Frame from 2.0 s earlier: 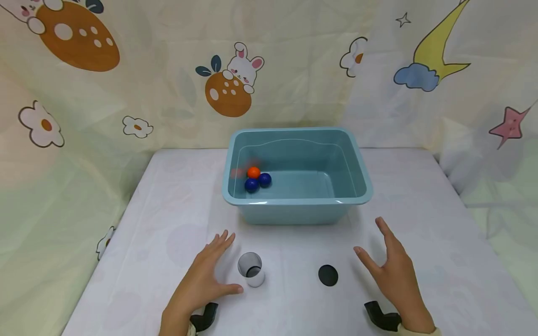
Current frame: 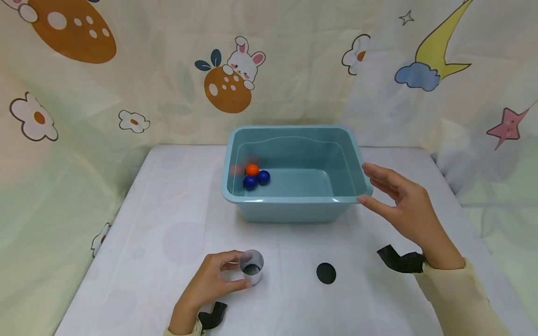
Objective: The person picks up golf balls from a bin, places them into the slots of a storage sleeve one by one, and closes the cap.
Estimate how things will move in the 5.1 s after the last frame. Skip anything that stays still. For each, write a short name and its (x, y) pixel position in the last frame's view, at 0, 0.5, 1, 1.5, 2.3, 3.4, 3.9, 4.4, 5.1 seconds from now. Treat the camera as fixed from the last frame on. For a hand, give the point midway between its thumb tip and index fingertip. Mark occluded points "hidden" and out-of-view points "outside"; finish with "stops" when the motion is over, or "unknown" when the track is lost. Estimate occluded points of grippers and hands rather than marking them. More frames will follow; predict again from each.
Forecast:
clear plastic tube: (251, 267) (245, 264) (242, 263) (237, 259) (230, 259) (229, 256) (228, 253) stops
left hand: (252, 274) (246, 272) (241, 270) (237, 268) (231, 266) (228, 257) stops
right hand: (366, 184) (352, 175) (333, 163) (318, 159) (304, 155) (286, 142) (272, 156) (267, 165) (265, 172)

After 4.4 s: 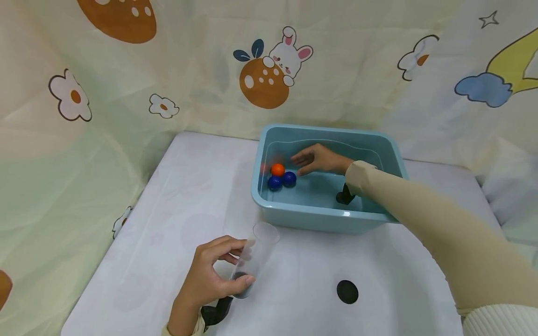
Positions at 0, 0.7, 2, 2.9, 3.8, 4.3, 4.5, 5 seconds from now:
clear plastic tube: (255, 259) (254, 258) (257, 258) (266, 255) (273, 253) (279, 251) (281, 251) (288, 252)
blue golf ball: (289, 179) (288, 179) (292, 178) (307, 162) (317, 170) (318, 189) (318, 196) (312, 216)
left hand: (253, 262) (253, 262) (256, 261) (266, 256) (272, 256) (278, 254) (280, 254) (286, 256)
right hand: (296, 167) (293, 174) (294, 177) (308, 160) (319, 167) (320, 187) (319, 195) (313, 214)

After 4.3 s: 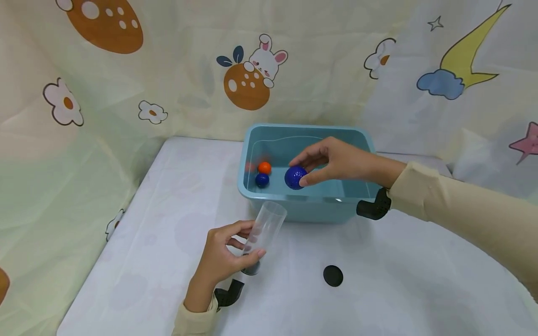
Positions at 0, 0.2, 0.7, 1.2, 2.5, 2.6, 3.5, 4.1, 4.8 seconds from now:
blue golf ball: (295, 177) (295, 184) (290, 201) (289, 205) (258, 254) (258, 254) (256, 253) stops
right hand: (297, 176) (296, 182) (291, 200) (291, 205) (288, 179) (287, 174) (284, 154) (269, 167) (267, 173)

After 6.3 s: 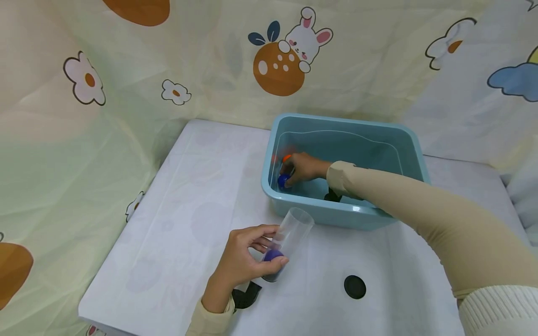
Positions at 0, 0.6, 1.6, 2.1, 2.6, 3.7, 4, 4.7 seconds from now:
clear plastic tube: (287, 244) (287, 246) (292, 248) (294, 248) (296, 249) (301, 247) stops
blue golf ball: (274, 260) (274, 263) (279, 266) (281, 267) (283, 267) (288, 265) stops
blue golf ball: (284, 181) (289, 177) (307, 165) (313, 159) (322, 159) (336, 192) (334, 203) (329, 217)
left hand: (286, 247) (286, 250) (291, 252) (294, 253) (296, 253) (301, 250) stops
right hand: (286, 180) (290, 176) (308, 163) (314, 158) (322, 157) (336, 190) (333, 201) (329, 214)

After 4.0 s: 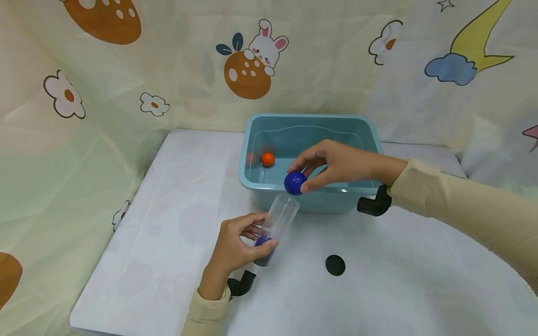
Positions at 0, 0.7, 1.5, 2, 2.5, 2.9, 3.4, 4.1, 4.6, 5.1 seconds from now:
blue golf ball: (295, 183) (292, 195) (273, 230) (272, 229) stops
right hand: (297, 184) (294, 195) (295, 187) (293, 169) (293, 148) (289, 143) (281, 145) (274, 153) (270, 156) (266, 160)

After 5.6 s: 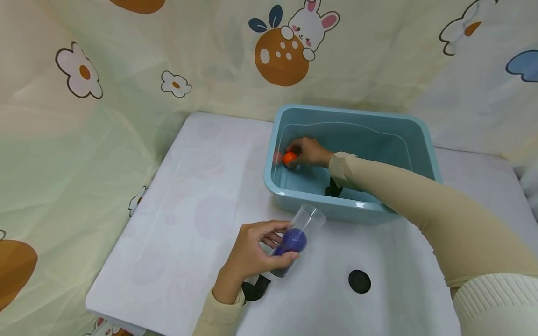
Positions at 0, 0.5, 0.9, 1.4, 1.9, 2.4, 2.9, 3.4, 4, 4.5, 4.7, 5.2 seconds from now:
clear plastic tube: (297, 240) (295, 239) (297, 239) (301, 241) (303, 244) (302, 243) (302, 243) (303, 242) (306, 243) (311, 243) (313, 243) (319, 246)
blue golf ball: (283, 256) (282, 255) (283, 256) (288, 258) (290, 260) (288, 260) (289, 260) (290, 259) (293, 260) (297, 259) (299, 260) (304, 263)
blue golf ball: (295, 240) (294, 239) (295, 240) (299, 241) (301, 243) (300, 243) (301, 243) (301, 242) (304, 242) (309, 242) (311, 244) (317, 247)
orange golf ball: (290, 160) (290, 158) (294, 156) (303, 150) (310, 146) (321, 143) (330, 143) (337, 157) (349, 178) (354, 200) (353, 208) (349, 220)
left hand: (297, 243) (295, 242) (296, 243) (301, 245) (303, 247) (302, 246) (302, 246) (303, 246) (306, 246) (310, 246) (313, 247) (319, 251)
right hand: (291, 158) (290, 158) (294, 156) (303, 149) (311, 143) (320, 140) (330, 140) (338, 153) (349, 174) (351, 196) (350, 204) (345, 219)

